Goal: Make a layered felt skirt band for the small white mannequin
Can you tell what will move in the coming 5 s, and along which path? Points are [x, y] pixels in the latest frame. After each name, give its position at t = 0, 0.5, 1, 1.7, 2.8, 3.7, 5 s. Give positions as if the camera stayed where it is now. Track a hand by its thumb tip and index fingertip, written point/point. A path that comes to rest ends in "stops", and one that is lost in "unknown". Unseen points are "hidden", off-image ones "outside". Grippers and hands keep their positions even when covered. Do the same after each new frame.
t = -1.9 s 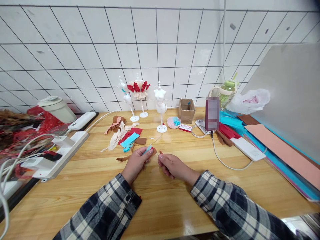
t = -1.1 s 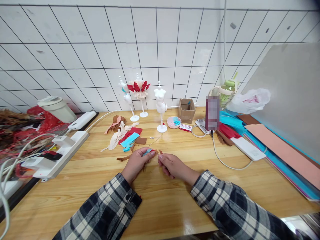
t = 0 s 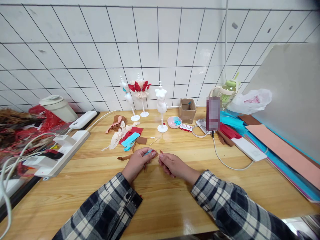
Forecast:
layered blue, red and brown felt strip: [150, 154] [149, 154] [150, 156] [150, 155] [150, 156] [151, 156] [152, 160]
left hand: [157, 153]/[156, 156] [156, 153]/[155, 156] [157, 156]/[156, 159] [157, 156]/[156, 159] [158, 156]/[157, 158] [156, 154]/[155, 160] [157, 155]/[155, 163]

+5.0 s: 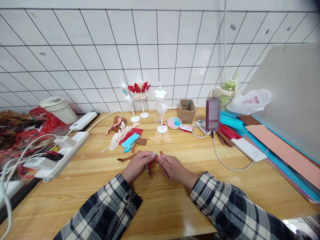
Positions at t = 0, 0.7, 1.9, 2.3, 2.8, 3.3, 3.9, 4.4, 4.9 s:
layered blue, red and brown felt strip: [151, 161] [152, 161] [151, 159] [149, 152] [137, 151] [130, 152] [127, 155] [145, 155] [153, 156]
black-handled thread snips: [158, 157] [158, 157] [170, 144] [174, 144] [180, 143] stops
left hand: [157, 156]/[155, 164] [158, 156]/[156, 164] [155, 152]/[157, 157] [151, 148]/[152, 156] [135, 144]/[141, 144] [128, 140]/[138, 137] [125, 139]/[136, 144] [143, 145]/[147, 152] [154, 153]/[153, 151]
right hand: [158, 156]/[162, 168] [158, 157]/[162, 169] [169, 147]/[170, 149] [173, 148]/[173, 143] [157, 170]/[151, 159] [164, 172]/[160, 174] [151, 167]/[151, 169] [196, 102]/[193, 99] [154, 161]/[155, 145]

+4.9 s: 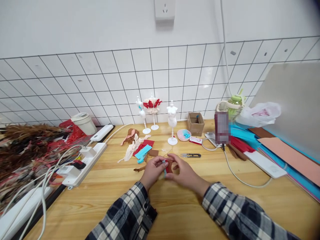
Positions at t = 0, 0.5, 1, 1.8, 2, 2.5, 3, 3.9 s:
layered blue, red and brown felt strip: [167, 167] [149, 159] [171, 163] [172, 162] [172, 162] [171, 162] [169, 162] [192, 188]
left hand: [169, 164]/[167, 163] [146, 153]/[145, 152] [164, 174]/[174, 169] [172, 175]/[173, 177] [172, 174]/[173, 175] [172, 173]/[172, 174] [172, 168]/[172, 169] [156, 168]/[156, 171]
right hand: [168, 172]/[168, 156] [170, 187]/[163, 181] [178, 171]/[176, 172] [176, 174]/[176, 174] [177, 173]/[176, 174] [175, 172]/[175, 172] [175, 167]/[174, 164] [175, 149]/[173, 148]

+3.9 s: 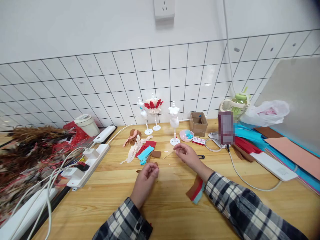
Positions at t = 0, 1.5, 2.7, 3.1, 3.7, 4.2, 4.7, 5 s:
layered blue, red and brown felt strip: [196, 191] [155, 165] [175, 183] [182, 178] [169, 158] [185, 161] [180, 158] [180, 164]
small plain white mannequin: [174, 121] [173, 148] [179, 159] [179, 159] [176, 152] [182, 158] [177, 162] [176, 167]
left hand: [158, 170]/[158, 172] [147, 164]/[149, 162] [168, 188]/[169, 185] [183, 184]/[183, 178] [154, 141]/[178, 132] [175, 153]/[176, 138] [164, 151]/[172, 141] [160, 152]/[171, 144]
right hand: [177, 150]/[175, 149] [174, 167]/[174, 171] [193, 180]/[188, 166] [179, 198]/[173, 166] [179, 159]/[180, 158] [187, 159]/[195, 150] [190, 154]/[190, 150] [190, 158]/[188, 158]

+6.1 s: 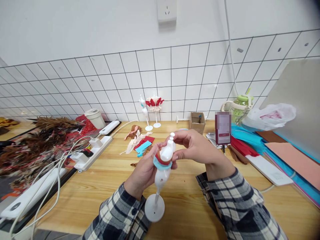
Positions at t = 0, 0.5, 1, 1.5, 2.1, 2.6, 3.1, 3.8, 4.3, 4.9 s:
layered blue, red and brown felt strip: [162, 161] [165, 149] [164, 145] [165, 142] [163, 142] [168, 148] [174, 158] [195, 173] [213, 180] [201, 171]
small plain white mannequin: [162, 169] [166, 156] [165, 156] [166, 153] [164, 152] [167, 153] [173, 167] [188, 188] [208, 198] [195, 190]
left hand: [163, 150]/[168, 150] [164, 155]/[158, 144] [161, 151]/[157, 141] [165, 151]/[159, 146] [156, 147]/[151, 139] [163, 152]/[162, 143] [162, 160]/[170, 149] [172, 164]/[175, 164] [193, 170]/[199, 174] [188, 171]/[207, 182]
right hand: [171, 161]/[165, 147] [171, 150]/[168, 136] [167, 145]/[171, 139] [167, 141]/[174, 136] [166, 140]/[170, 132] [176, 147]/[172, 132] [185, 155]/[177, 143] [202, 163]/[189, 156] [213, 161]/[196, 157] [200, 152]/[184, 144]

